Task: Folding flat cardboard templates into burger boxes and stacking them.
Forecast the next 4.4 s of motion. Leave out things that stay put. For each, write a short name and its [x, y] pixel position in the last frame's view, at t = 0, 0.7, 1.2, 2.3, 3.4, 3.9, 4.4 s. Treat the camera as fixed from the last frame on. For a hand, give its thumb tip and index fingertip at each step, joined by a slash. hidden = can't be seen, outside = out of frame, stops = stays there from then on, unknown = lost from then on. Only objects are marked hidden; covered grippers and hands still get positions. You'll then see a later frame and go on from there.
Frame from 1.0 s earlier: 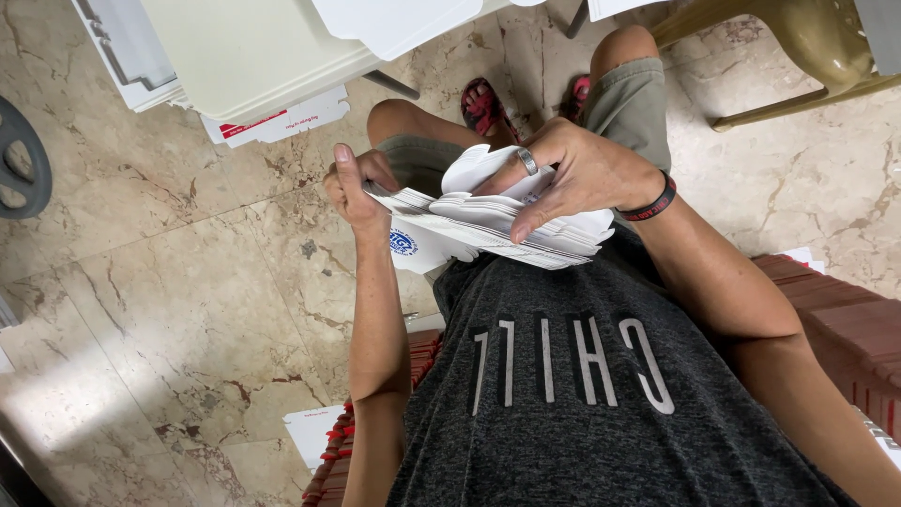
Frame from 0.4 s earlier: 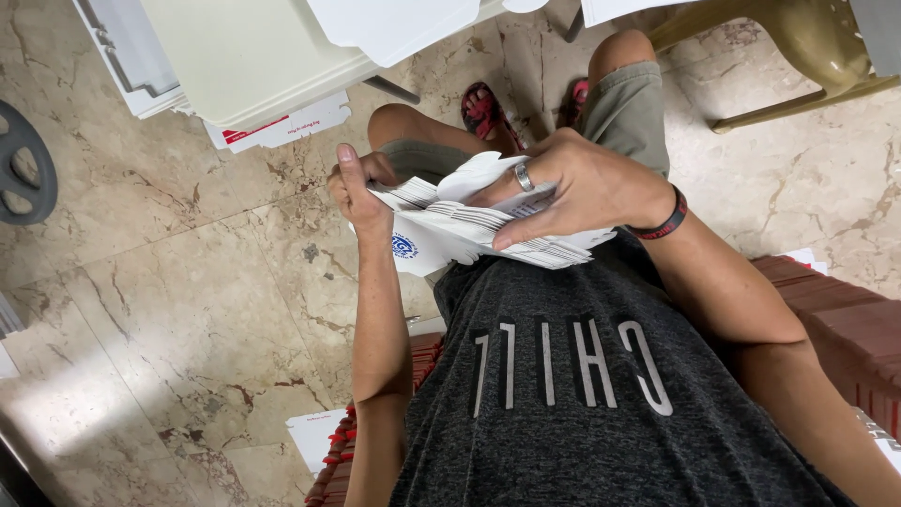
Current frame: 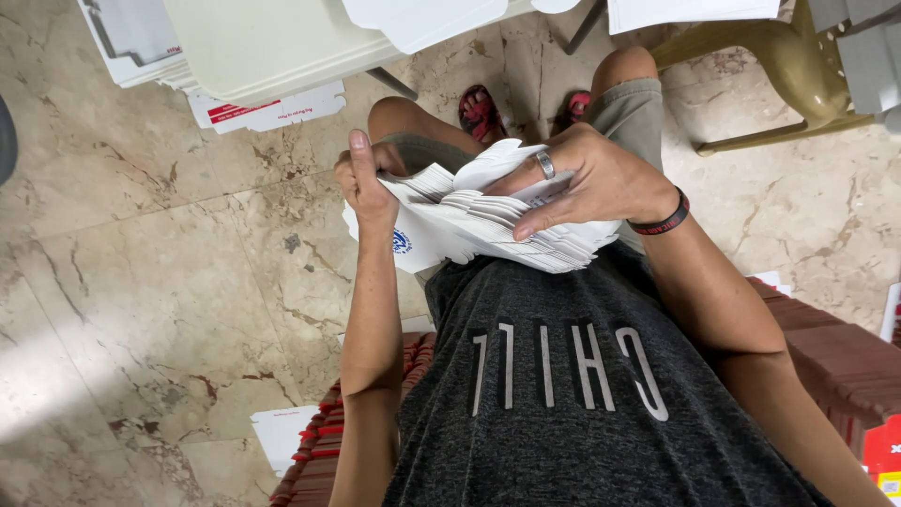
bundle of white cardboard burger box templates: [479, 215] [465, 215] [458, 216] [460, 210] [474, 219] [473, 222] [475, 228]
left hand: [352, 137]/[402, 188] [353, 136]/[401, 185] [351, 140]/[399, 193] [362, 142]/[397, 187] [355, 171]/[396, 209] [355, 172]/[399, 213] [357, 173]/[401, 215]
right hand: [512, 238]/[490, 198] [494, 256]/[481, 196] [499, 245]/[481, 200] [502, 236]/[483, 182] [504, 257]/[484, 208] [501, 251]/[483, 210] [497, 257]/[482, 217]

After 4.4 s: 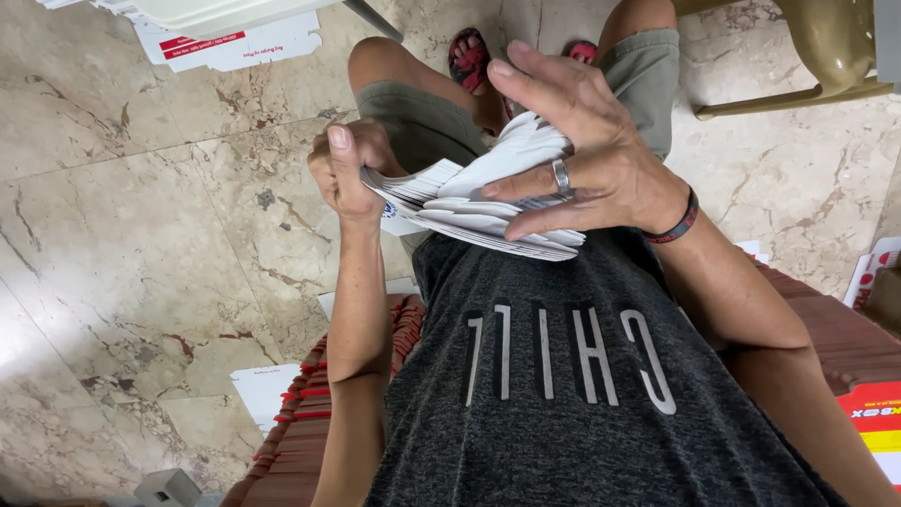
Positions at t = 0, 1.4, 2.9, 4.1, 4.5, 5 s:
bundle of white cardboard burger box templates: [474, 200] [471, 187] [477, 186] [488, 175] [489, 186] [495, 193]
left hand: [338, 132]/[390, 181] [345, 107]/[397, 163] [351, 112]/[398, 168] [484, 185]/[486, 121] [502, 165]/[499, 92] [486, 216]/[487, 186]
right hand: [499, 235]/[485, 189] [503, 223]/[481, 175] [513, 216]/[489, 171] [555, 128]/[555, 102] [551, 148]/[547, 107] [561, 151]/[552, 117]

